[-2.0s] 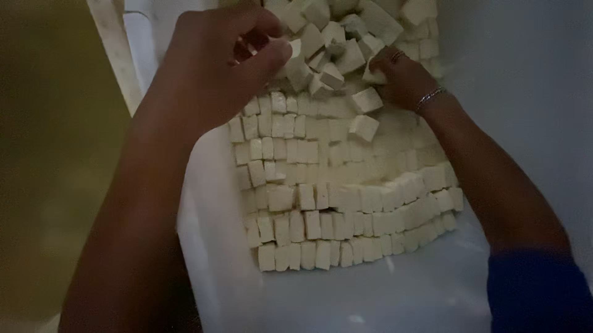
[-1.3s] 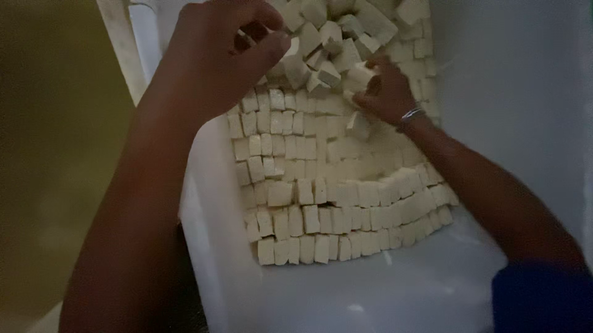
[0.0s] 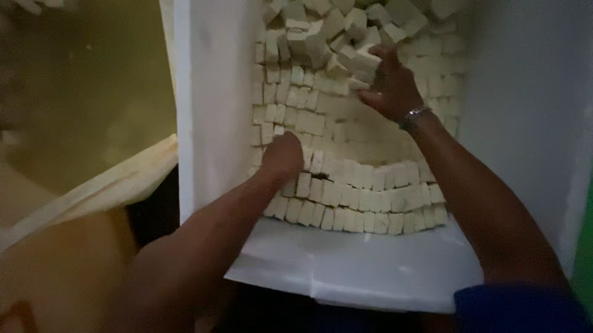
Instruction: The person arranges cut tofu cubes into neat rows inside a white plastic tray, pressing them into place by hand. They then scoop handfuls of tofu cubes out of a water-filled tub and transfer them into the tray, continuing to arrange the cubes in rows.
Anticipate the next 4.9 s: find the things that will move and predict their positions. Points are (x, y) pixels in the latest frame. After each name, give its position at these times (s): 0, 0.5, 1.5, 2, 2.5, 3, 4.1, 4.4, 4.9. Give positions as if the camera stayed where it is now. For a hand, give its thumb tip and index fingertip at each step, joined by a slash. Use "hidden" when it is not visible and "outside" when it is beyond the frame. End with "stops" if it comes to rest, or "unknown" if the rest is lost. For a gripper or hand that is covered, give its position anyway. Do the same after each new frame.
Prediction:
handful of white tofu cubes: (363, 68) (271, 114) (271, 151) (274, 155) (276, 160) stops
handful of white tofu cubes: hidden hidden hidden hidden hidden hidden (388, 62) (393, 96) (391, 100)
left hand: (296, 157)/(289, 151) (332, 184)/(318, 179) (333, 191)/(322, 177) (304, 172)/(297, 165) (296, 18)/outside outside outside outside outside
right hand: (358, 92)/(374, 51) (282, 138)/(271, 100) (277, 142)/(273, 134) (310, 175)/(314, 163) (313, 62)/(330, 16) (344, 113)/(337, 97) (386, 77)/(393, 44) (388, 113)/(392, 93) (393, 119)/(391, 100)

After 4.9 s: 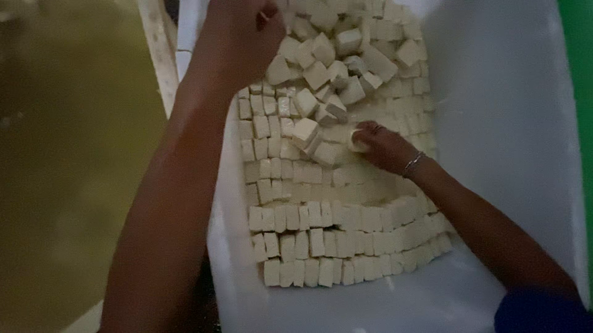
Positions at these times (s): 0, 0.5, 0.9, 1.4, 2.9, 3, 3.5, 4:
thin white stick (cigarette): (263, 17) (273, 18) (282, 18) (279, 18) (264, 34) (263, 36) (265, 43) (252, 45)
handful of white tofu cubes: (357, 140) (297, 125) (306, 107) (310, 115) (411, 184) (409, 185) (428, 183) (414, 190)
left hand: (280, 12)/(275, 14) (285, 18)/(286, 21) (293, 17)/(288, 9) (294, 19)/(289, 13) (281, 43)/(281, 21) (279, 47)/(281, 27) (280, 52)/(274, 44) (282, 39)/(277, 34)
right hand: (361, 156)/(358, 139) (300, 137)/(300, 115) (307, 126)/(311, 96) (310, 139)/(321, 119) (434, 189)/(396, 182) (429, 200)/(398, 186) (405, 201)/(401, 186) (357, 38)/(376, 41)

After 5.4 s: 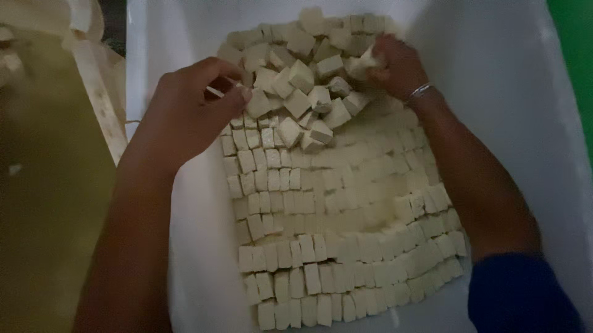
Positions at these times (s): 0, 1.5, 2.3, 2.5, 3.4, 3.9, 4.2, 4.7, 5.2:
handful of white tofu cubes: (371, 59) (389, 93) (395, 113) (397, 109) (403, 111) (396, 112) (396, 66) (375, 82) (371, 75)
left hand: (245, 90)/(243, 78) (247, 91)/(237, 73) (244, 90)/(236, 72) (248, 89)/(240, 74) (252, 91)/(240, 76) (253, 94)/(243, 77) (253, 96)/(238, 73) (247, 97)/(237, 77) (252, 100)/(243, 78)
right hand: (367, 71)/(376, 51) (382, 105)/(380, 75) (390, 125)/(394, 104) (388, 117)/(398, 96) (395, 115)/(412, 106) (386, 123)/(397, 102) (382, 79)/(398, 54) (362, 93)/(374, 67) (363, 97)/(364, 61)

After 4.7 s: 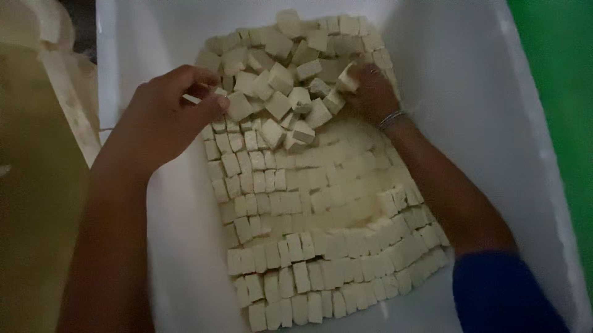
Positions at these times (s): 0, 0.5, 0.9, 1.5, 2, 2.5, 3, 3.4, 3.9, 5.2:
thin white stick (cigarette): (192, 99) (193, 99) (194, 99) (194, 94) (211, 84) (212, 83) (210, 99) (201, 94) (200, 92) (219, 76)
handful of white tofu cubes: (349, 79) (345, 73) (348, 79) (338, 85) (334, 195) (361, 213) stops
handful of white tofu cubes: hidden hidden hidden hidden hidden hidden hidden (322, 56) (315, 78) (283, 53)
left hand: (223, 99)/(213, 80) (227, 102)/(219, 81) (229, 100)/(219, 82) (230, 96)/(218, 75) (233, 98)/(220, 76) (238, 99)/(223, 80) (239, 99)/(229, 79) (236, 91)/(226, 77) (235, 89)/(225, 74) (243, 84)/(232, 70)
right hand: (342, 91)/(353, 65) (343, 95)/(342, 60) (342, 97)/(360, 57) (329, 105)/(345, 65) (364, 193)/(336, 175) (378, 229)/(343, 211) (322, 86)/(317, 73) (327, 55)/(334, 52) (314, 83)/(321, 70) (275, 64)/(300, 29)

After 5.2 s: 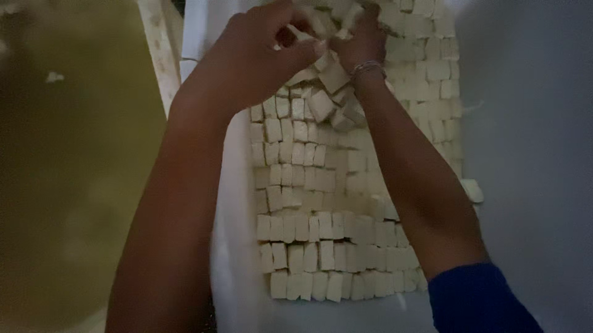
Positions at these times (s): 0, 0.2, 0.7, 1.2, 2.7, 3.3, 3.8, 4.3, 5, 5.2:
thin white stick (cigarette): (296, 32) (297, 29) (294, 29) (296, 35) (292, 36) (299, 34) (304, 32) (306, 28) (314, 31) (314, 28)
handful of white tofu cubes: (348, 23) (355, 44) (342, 189) (340, 198) (349, 200) stops
handful of white tofu cubes: hidden hidden hidden hidden (355, 95) (330, 68) (319, 90) (330, 76) (301, 192) (299, 198)
left hand: (323, 46)/(309, 29) (314, 47)/(301, 32) (315, 45)/(304, 17) (317, 53)/(307, 33) (315, 51)/(302, 29) (322, 49)/(311, 30) (323, 47)/(310, 26) (332, 43)/(317, 19) (327, 47)/(309, 37) (324, 46)/(311, 43)
right hand: (329, 35)/(366, 1) (349, 33)/(385, 1) (356, 198)/(335, 173) (350, 212)/(329, 191) (344, 101)/(364, 90) (326, 83)/(334, 55) (313, 106)/(329, 71) (325, 98)/(342, 48) (328, 204)/(297, 190) (331, 213)/(294, 194)

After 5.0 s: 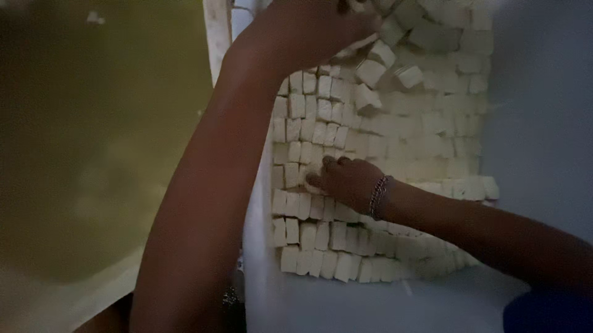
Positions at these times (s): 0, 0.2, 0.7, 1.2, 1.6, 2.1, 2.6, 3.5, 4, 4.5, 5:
thin white stick (cigarette): (356, 6) (355, 3) (346, 5) (345, 3) outside (347, 1) (351, 2) outside (345, 15) stops
handful of white tofu cubes: hidden hidden hidden (401, 64) (367, 92) (375, 63) (363, 62) (279, 177) (292, 179) stops
white tofu cube: hidden hidden hidden hidden hidden hidden hidden (381, 55) (381, 55) (379, 31) hidden
left hand: (369, 24)/(348, 13) (364, 23)/(348, 20) (369, 24)/(355, 2) (372, 21)/outside (365, 20)/(352, 1) (367, 19)/(356, 1) (367, 22)/(352, 16) (376, 15)/outside (363, 32)/(355, 8) (363, 26)/(351, 4) (370, 27)/(359, 5)
right hand: (339, 191)/(309, 174) (342, 200)/(306, 178) (391, 90)/(385, 78) (393, 75)/(408, 57) (356, 98)/(376, 85) (364, 79)/(380, 57) (359, 77)/(364, 51) (285, 188)/(274, 172) (336, 100)/(338, 98) (370, 44)/(387, 38) (337, 25)/(343, 6)

